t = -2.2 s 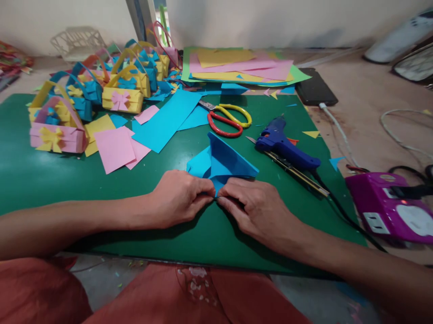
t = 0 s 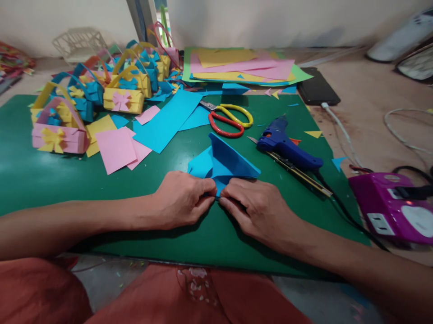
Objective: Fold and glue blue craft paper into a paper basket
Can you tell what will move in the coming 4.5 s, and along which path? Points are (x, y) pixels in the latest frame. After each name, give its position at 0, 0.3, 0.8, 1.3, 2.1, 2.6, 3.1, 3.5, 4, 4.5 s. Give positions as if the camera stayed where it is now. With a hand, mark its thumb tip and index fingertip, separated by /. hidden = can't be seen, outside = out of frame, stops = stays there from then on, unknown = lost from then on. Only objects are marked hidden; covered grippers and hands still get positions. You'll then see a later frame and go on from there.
left hand: (212, 195)/(206, 199) (210, 196)/(207, 199) (210, 195)/(207, 199) (214, 226)/(212, 221) (217, 237)/(216, 210) (218, 236)/(215, 211) stops

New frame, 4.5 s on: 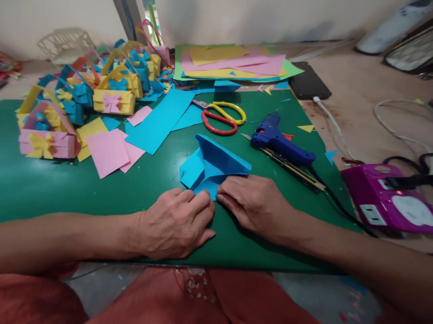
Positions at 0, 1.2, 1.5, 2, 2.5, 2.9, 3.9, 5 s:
left hand: (214, 233)/(212, 208) (215, 232)/(212, 208) (214, 232)/(213, 207) (214, 231)/(213, 206) (213, 231)/(214, 205) (214, 229)/(213, 206) (212, 229)/(203, 211) (205, 224)/(196, 210)
right hand: (219, 194)/(223, 201) (218, 194)/(223, 201) (219, 194)/(224, 200) (219, 195)/(224, 200) (219, 195)/(224, 200) (223, 192)/(224, 198) (227, 216)/(218, 202) (226, 213)/(220, 201)

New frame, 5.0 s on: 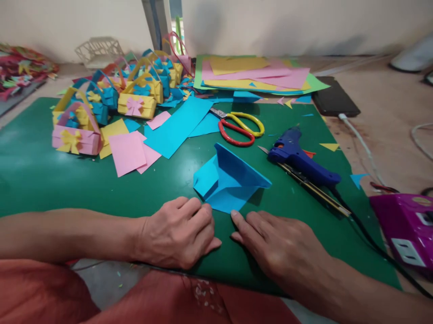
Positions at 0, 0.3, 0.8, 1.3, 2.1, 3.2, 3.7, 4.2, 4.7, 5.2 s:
folded blue paper basket: (229, 178) (230, 178) (230, 179) (228, 180) (222, 182) stops
left hand: (215, 237)/(206, 220) (186, 206)/(189, 178) (187, 207)/(195, 185) (186, 207)/(195, 186) (211, 232)/(214, 215) (212, 235)/(211, 217) (213, 238)/(218, 218) (212, 237)/(217, 218) (213, 238)/(215, 215) (214, 235)/(211, 213)
right hand: (238, 228)/(231, 214) (237, 225)/(230, 215) (237, 226)/(231, 218) (239, 201)/(231, 202) (230, 216)/(226, 219) (223, 207)/(233, 218) (228, 204)/(231, 210) (240, 216)/(227, 209) (224, 207)/(236, 222) (223, 208)/(237, 222)

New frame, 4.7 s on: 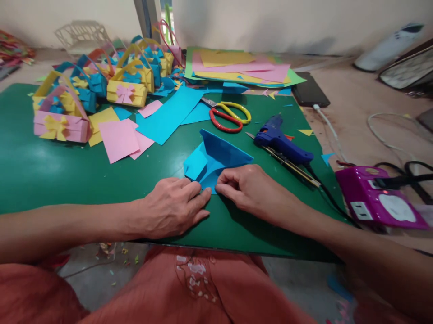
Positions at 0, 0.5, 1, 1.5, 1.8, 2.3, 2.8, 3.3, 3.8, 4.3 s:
right hand: (218, 185)/(229, 197) (217, 186)/(230, 197) (216, 186)/(230, 197) (218, 188)/(232, 199) (217, 187)/(229, 195) (222, 185)/(228, 191) (229, 194)/(228, 198) (221, 197)/(223, 196) (231, 197)/(227, 192) (227, 198)/(227, 198)

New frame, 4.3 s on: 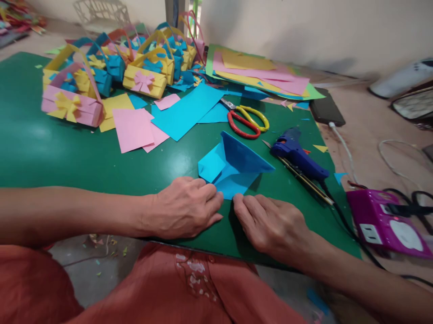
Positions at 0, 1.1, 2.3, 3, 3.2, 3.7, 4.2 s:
folded blue paper basket: (233, 167) (232, 167) (241, 169) (255, 129) (241, 116) (241, 139) (244, 137)
left hand: (222, 217)/(217, 201) (219, 211)/(214, 197) (207, 161)/(217, 140) (241, 127)/(235, 146) (227, 127)/(245, 143) (230, 155)/(238, 172) (236, 157)/(218, 167)
right hand: (242, 206)/(240, 205) (250, 203)/(244, 203) (282, 166)/(267, 161) (337, 123)/(361, 88) (302, 130)/(296, 114) (278, 149)/(255, 140) (287, 150)/(275, 131)

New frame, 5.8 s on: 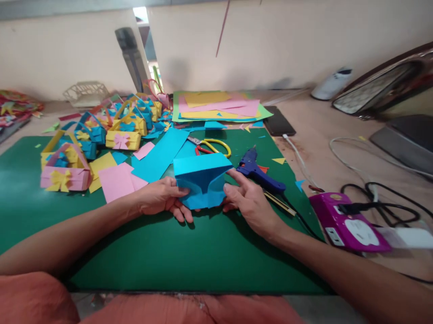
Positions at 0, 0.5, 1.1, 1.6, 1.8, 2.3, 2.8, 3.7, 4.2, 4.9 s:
folded blue paper basket: (202, 181) (204, 172) (204, 190) (201, 207) (200, 209) (214, 216) (220, 227) (217, 235) (217, 240) (221, 238)
left hand: (194, 189)/(192, 202) (205, 188)/(214, 202) (207, 184)/(198, 173) (202, 178)/(210, 170) (197, 176)/(206, 171) (200, 181)/(187, 198) (206, 202)/(208, 206) (213, 203)/(208, 203) (215, 205)/(212, 205) (215, 204)/(213, 206)
right hand: (221, 184)/(221, 167) (219, 182)/(226, 149) (228, 173)/(231, 118) (216, 187)/(213, 151) (219, 185)/(220, 144) (222, 180)/(211, 168) (228, 181)/(217, 184) (228, 193)/(221, 201) (230, 201)/(221, 209) (235, 204)/(220, 213)

